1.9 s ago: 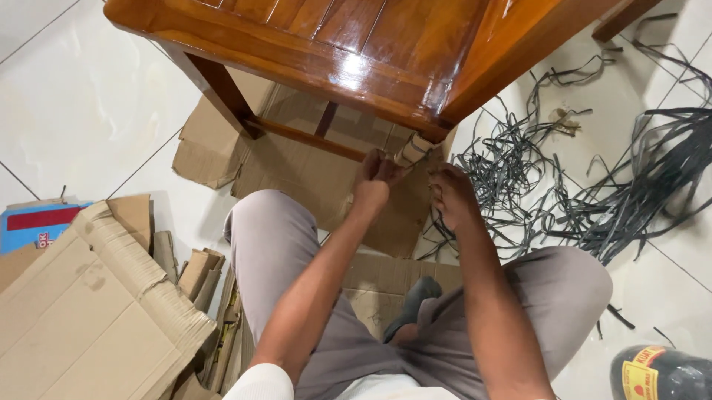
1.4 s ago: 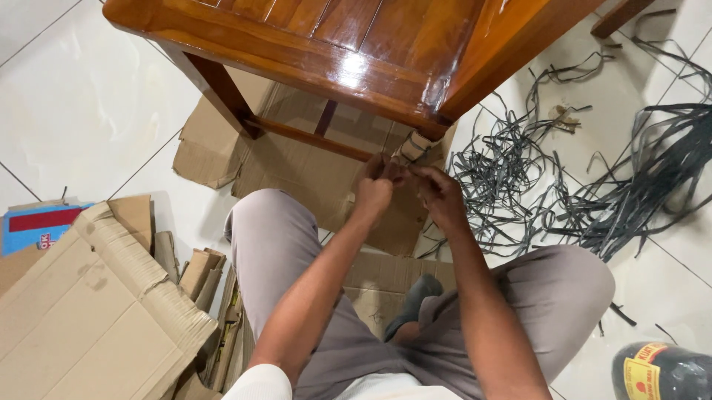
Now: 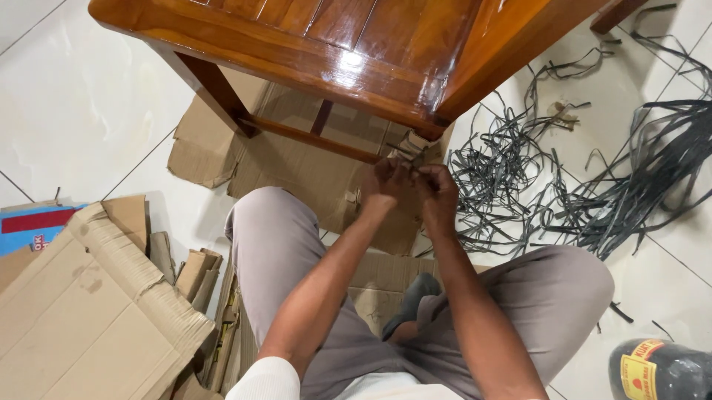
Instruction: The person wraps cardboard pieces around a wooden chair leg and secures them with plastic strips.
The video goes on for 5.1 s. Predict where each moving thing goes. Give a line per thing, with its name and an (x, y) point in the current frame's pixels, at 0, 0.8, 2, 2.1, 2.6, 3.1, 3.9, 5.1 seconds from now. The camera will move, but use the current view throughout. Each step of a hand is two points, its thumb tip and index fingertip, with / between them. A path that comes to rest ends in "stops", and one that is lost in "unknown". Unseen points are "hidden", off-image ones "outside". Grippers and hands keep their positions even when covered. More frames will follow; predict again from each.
black plastic strip: (408, 162) (407, 160) (402, 162) (402, 162) (407, 156) (411, 152) (410, 139) (410, 139)
black plastic strip: hidden hidden hidden hidden hidden hidden (446, 213) (443, 198)
left hand: (403, 163)/(405, 169) (397, 164)/(397, 168) (391, 153)/(397, 157) (394, 158)/(399, 157) (403, 163)/(406, 161) (407, 164)/(409, 160) (430, 212)/(429, 207) (436, 203)/(437, 198)
right hand: (416, 177)/(418, 171) (418, 178)/(413, 167) (411, 176)/(411, 174) (408, 175)/(406, 172) (401, 174)/(400, 179) (406, 185)/(407, 180) (468, 213)/(474, 211) (458, 202)/(451, 198)

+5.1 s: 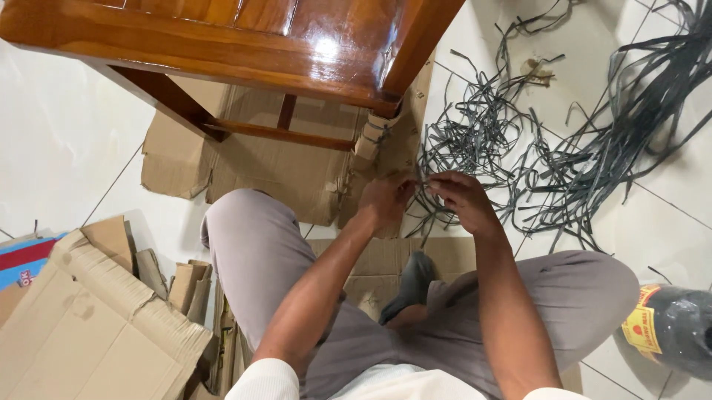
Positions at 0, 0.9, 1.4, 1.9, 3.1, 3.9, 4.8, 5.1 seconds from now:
black plastic strip: (422, 181) (400, 126) (370, 129) (376, 147) (371, 169) (373, 176) (375, 166) (373, 164)
left hand: (414, 188)/(415, 182) (344, 131)/(344, 125) (348, 136)/(354, 127) (352, 150)/(351, 145) (367, 158)/(368, 162) (373, 165)/(376, 165) (379, 177)/(374, 169) (373, 169)/(370, 164)
right hand: (437, 183)/(431, 179) (446, 129)/(448, 130) (398, 124)/(400, 116) (398, 134)/(399, 136) (379, 173)/(378, 174) (378, 184)/(379, 182) (380, 162)/(385, 159) (381, 169)/(376, 160)

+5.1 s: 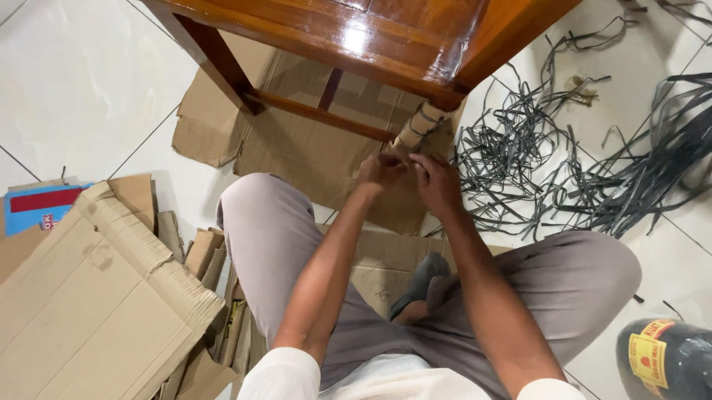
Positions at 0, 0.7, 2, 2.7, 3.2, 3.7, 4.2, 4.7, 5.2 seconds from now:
left hand: (404, 165)/(401, 161) (402, 155)/(406, 159) (396, 166)/(397, 160) (388, 160)/(385, 157) (388, 170)/(400, 154) (397, 173)/(405, 160) (406, 167)/(407, 158) (407, 154)/(403, 154) (405, 153)/(400, 155)
right hand: (417, 165)/(413, 156) (414, 160)/(417, 158) (429, 149)/(433, 144) (437, 140)/(441, 139) (427, 160)/(429, 157) (418, 163)/(413, 155) stops

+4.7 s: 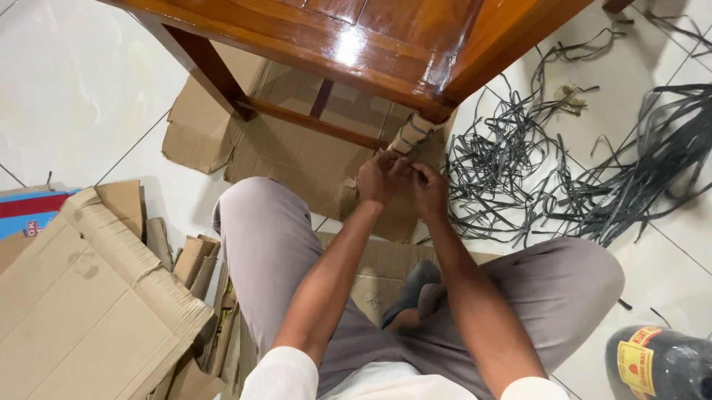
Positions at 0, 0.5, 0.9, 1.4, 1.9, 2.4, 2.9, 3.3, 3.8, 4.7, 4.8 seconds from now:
black plastic strip: (405, 162) (405, 161) (404, 160) (401, 159) (401, 159) (404, 160) (403, 155) (404, 154) (404, 150) (404, 141) (404, 141)
left hand: (405, 158)/(400, 158) (403, 156)/(398, 159) (402, 157)/(398, 160) (397, 155)/(394, 160) (397, 157)/(397, 158) (395, 154)/(394, 154) (399, 152)/(397, 155) (403, 154)/(401, 155) (402, 155)/(402, 154) (408, 197)/(403, 194) (408, 200)/(404, 197)
right hand: (414, 171)/(413, 164) (412, 166)/(408, 163) (411, 166)/(410, 162) (410, 166)/(406, 159) (407, 170)/(405, 162) (413, 171)/(411, 166) (405, 167)/(404, 171) (406, 175)/(400, 169) (404, 175)/(397, 174) (422, 217)/(425, 211) (429, 214)/(433, 207)

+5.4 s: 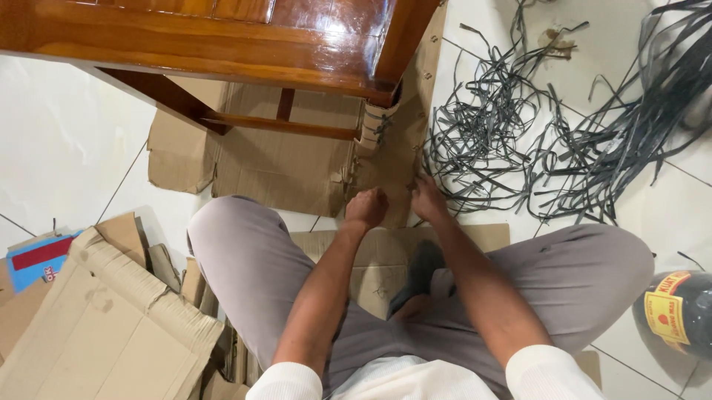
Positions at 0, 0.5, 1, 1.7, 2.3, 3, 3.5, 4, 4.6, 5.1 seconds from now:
black plastic strip: (421, 178) (427, 172) (427, 178) (419, 192) (428, 199) (432, 199) (434, 194) (426, 188) (422, 185) (402, 183)
left hand: (384, 197)/(381, 199) (386, 194)/(382, 190) (395, 184)/(385, 165) (399, 187)/(393, 188) (400, 196)/(396, 200) (399, 204)/(397, 190) (401, 202)/(404, 194) (399, 202)/(401, 194) (392, 203)/(391, 191) (404, 187)/(408, 190)
right hand: (414, 190)/(414, 174) (440, 157)/(433, 157) (435, 169)/(433, 166) (430, 195)/(433, 202) (452, 196)/(458, 201) (470, 180)/(474, 174) (474, 169)/(478, 163) (450, 177)/(452, 169) (454, 168)/(454, 162) (412, 194)/(410, 185)

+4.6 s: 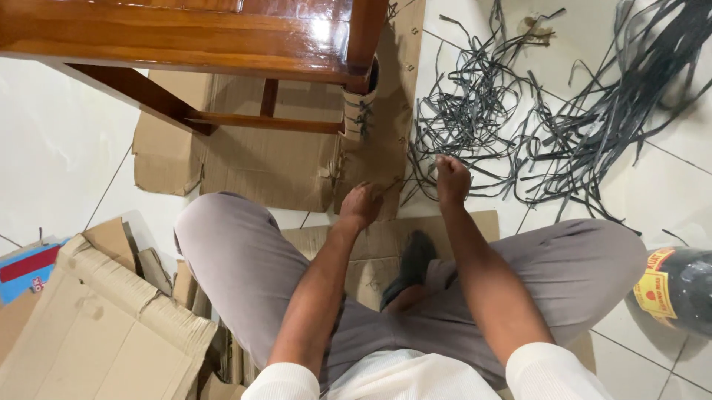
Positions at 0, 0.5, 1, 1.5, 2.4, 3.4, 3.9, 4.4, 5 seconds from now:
black plastic strip: (409, 178) (389, 176) (387, 192) (375, 195) (393, 190) (354, 153) (385, 166) (355, 161) (349, 174)
left hand: (380, 197)/(380, 185) (392, 180)/(396, 183) (376, 173)/(381, 178) (345, 167)/(358, 171) (369, 160)/(358, 153) (358, 166)/(355, 165) (348, 161)/(349, 153) (349, 164)/(344, 164) (351, 164)/(349, 165)
right hand: (441, 159)/(441, 155) (400, 186)/(398, 177) (396, 196)/(394, 197) (389, 187)/(393, 193) (404, 162)/(407, 168) (359, 105)/(351, 128) (411, 138)/(413, 142) (373, 160)/(378, 161) (355, 177)/(358, 177)

